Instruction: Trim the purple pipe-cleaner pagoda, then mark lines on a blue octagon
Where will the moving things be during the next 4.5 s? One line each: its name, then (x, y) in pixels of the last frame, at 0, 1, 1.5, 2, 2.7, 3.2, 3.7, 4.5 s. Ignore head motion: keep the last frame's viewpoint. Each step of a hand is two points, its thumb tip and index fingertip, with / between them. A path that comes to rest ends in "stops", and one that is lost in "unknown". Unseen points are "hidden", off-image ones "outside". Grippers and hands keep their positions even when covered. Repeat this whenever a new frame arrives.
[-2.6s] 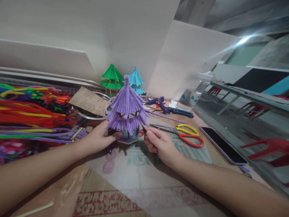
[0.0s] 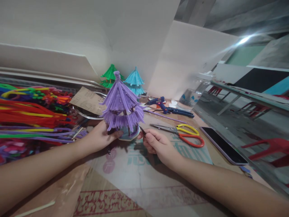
right hand: (144, 132)/(144, 141) (144, 130)/(142, 139) (145, 130)/(144, 139) (144, 131)/(140, 137) (144, 130)/(142, 137) (143, 131)/(144, 140) (144, 130)/(144, 139) (144, 130)/(140, 138)

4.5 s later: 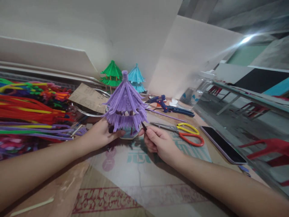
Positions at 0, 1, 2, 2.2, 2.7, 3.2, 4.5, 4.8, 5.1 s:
left hand: (126, 129)/(126, 122) (125, 129)/(124, 121) (127, 130)/(121, 126) (127, 130)/(122, 125) (127, 130)/(122, 125) (126, 129)/(123, 121) stops

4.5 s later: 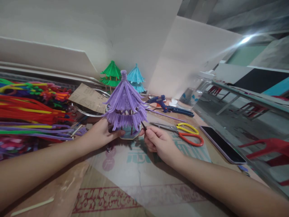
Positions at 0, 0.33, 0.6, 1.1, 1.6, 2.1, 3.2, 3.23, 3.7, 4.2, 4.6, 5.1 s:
small dark thread snips: (144, 127) (144, 129) (144, 127) (145, 127) (144, 128) (143, 129) (145, 128) (145, 128) (141, 132) (142, 131) (141, 133) (145, 131)
left hand: (125, 129)/(124, 121) (125, 130)/(124, 120) (125, 129)/(123, 120) (124, 129)/(122, 121) (125, 129)/(123, 122) (127, 129)/(124, 122) (126, 130)/(123, 124) (126, 130)/(123, 124) (118, 125)/(117, 124) (121, 128)/(122, 124) (121, 128)/(122, 121) (124, 128)/(123, 110)

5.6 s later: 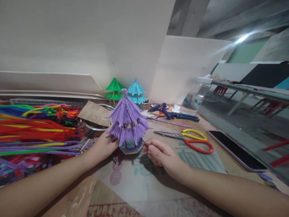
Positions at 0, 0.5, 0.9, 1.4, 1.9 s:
purple pipe-cleaner pagoda: (127, 122) (133, 125) (126, 122) (127, 120) (129, 120)
small dark thread snips: (146, 144) (152, 140) (149, 142) (146, 148) (146, 148)
left hand: (128, 137)/(129, 131) (130, 142)/(132, 129) (131, 143)/(131, 136) (132, 142)/(130, 137) (132, 142)/(129, 140)
right hand: (147, 145)/(145, 152) (152, 142)/(149, 148) (150, 143)/(146, 150) (145, 147)/(144, 156) (146, 146)/(144, 156)

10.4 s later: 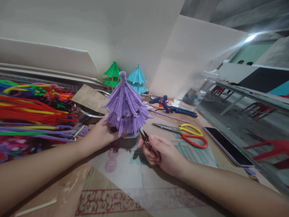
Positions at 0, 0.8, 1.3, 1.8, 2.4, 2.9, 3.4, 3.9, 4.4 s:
small dark thread snips: (146, 140) (152, 126) (142, 136) (140, 135) (149, 133) (145, 131) stops
right hand: (146, 135)/(139, 147) (154, 127)/(146, 134) (144, 133)/(138, 144) (145, 134)/(131, 142) (151, 126)/(138, 140) (148, 129)/(141, 142) stops

